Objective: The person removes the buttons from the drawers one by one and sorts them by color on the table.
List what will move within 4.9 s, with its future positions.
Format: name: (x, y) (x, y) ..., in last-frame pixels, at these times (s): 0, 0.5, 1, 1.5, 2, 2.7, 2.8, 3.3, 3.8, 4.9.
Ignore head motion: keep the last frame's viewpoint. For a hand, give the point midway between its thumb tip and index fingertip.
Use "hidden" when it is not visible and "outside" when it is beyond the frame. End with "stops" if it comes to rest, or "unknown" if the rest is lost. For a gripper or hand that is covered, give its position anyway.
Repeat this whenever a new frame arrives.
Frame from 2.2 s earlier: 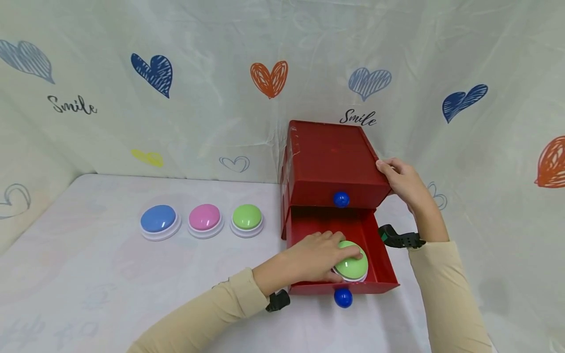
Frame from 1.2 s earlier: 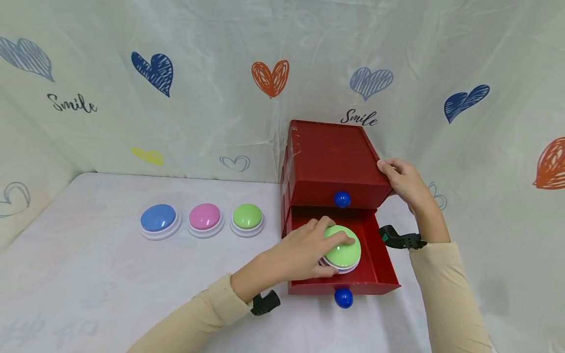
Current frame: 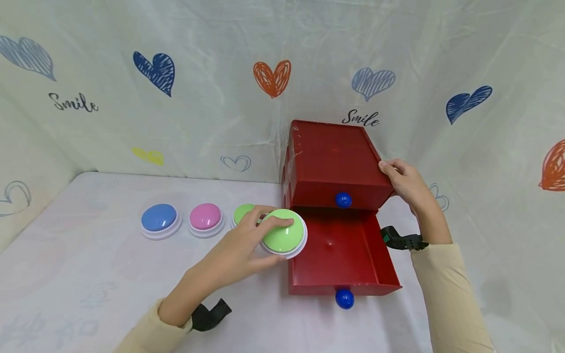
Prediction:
green button with white base: (283, 233) (262, 237) (244, 248) (246, 256) stops
left hand: (285, 242) (263, 247) (245, 257) (247, 265) stops

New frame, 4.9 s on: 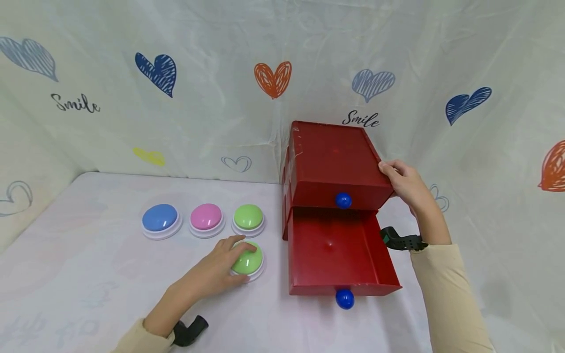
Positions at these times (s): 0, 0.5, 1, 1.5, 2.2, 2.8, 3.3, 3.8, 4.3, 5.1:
red drawer with blue knob: (341, 252) (341, 252) (341, 252) (341, 252) (341, 252) (341, 252) (342, 250) (339, 244) (339, 240) (338, 236)
left hand: (248, 267) (259, 263) (283, 276) (314, 301) (340, 316) (348, 314) (350, 307) (347, 287) (345, 277) (344, 269)

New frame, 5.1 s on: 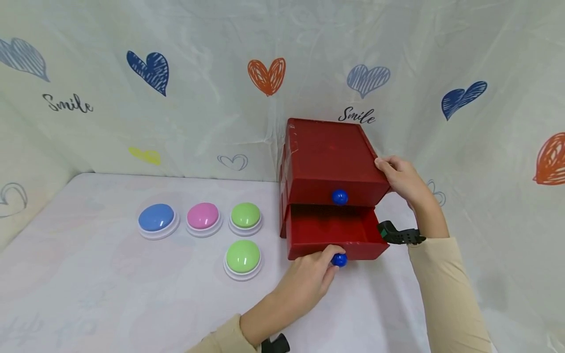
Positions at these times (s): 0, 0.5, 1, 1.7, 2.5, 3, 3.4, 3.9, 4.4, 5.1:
red drawer with blue knob: (335, 233) (332, 229) (330, 223) (328, 217) stops
left hand: (340, 266) (336, 254) (332, 235) (330, 225) (330, 223) (325, 231) (321, 240) (323, 238) (324, 237) (326, 247)

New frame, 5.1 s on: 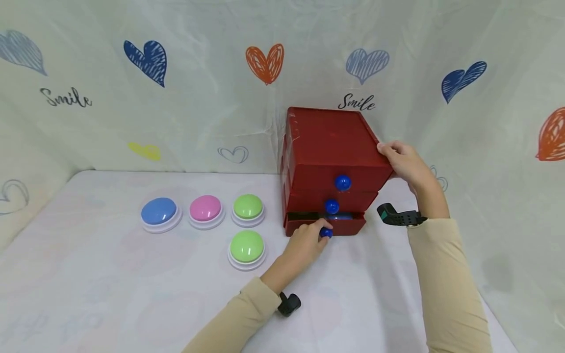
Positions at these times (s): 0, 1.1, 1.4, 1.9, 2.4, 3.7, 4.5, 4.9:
red drawer with blue knob: (325, 224) (327, 235) (328, 236) (329, 238) (331, 242) (334, 254) stops
left hand: (329, 235) (332, 259) (334, 262) (335, 269) (338, 279) (346, 303) (349, 313) (337, 270)

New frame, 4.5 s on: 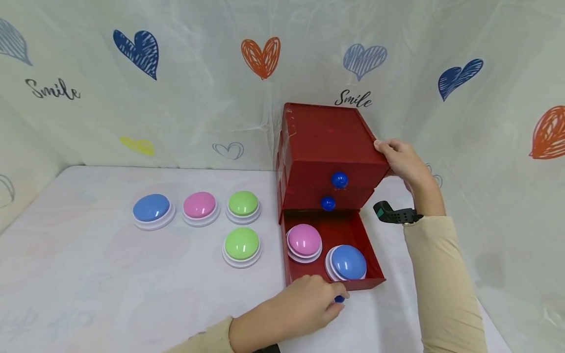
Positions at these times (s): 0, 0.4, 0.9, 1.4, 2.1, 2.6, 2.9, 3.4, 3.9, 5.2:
pink button with white base: (304, 242) (304, 242) (304, 242) (305, 243) (306, 243) (305, 243) (306, 243) (306, 243) (312, 239) (225, 230)
left hand: (345, 311) (333, 268) (308, 245) (305, 244) (310, 250) (310, 252) (310, 252) (312, 249) (316, 245) (227, 235)

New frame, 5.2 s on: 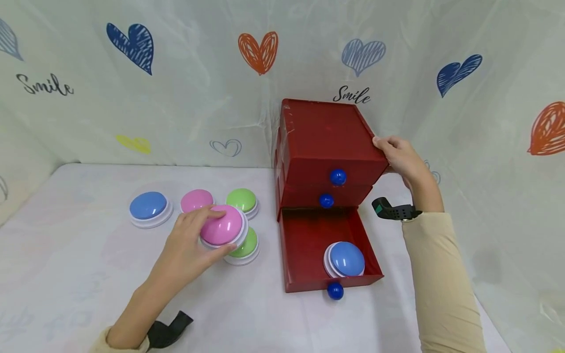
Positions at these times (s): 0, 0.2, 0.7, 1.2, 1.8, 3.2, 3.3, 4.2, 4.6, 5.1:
pink button with white base: (222, 227) (207, 228) (191, 236) (193, 242) stops
left hand: (224, 233) (209, 232) (190, 238) (192, 244) (193, 246) (195, 245) (195, 243) (274, 239) (310, 249) (333, 255)

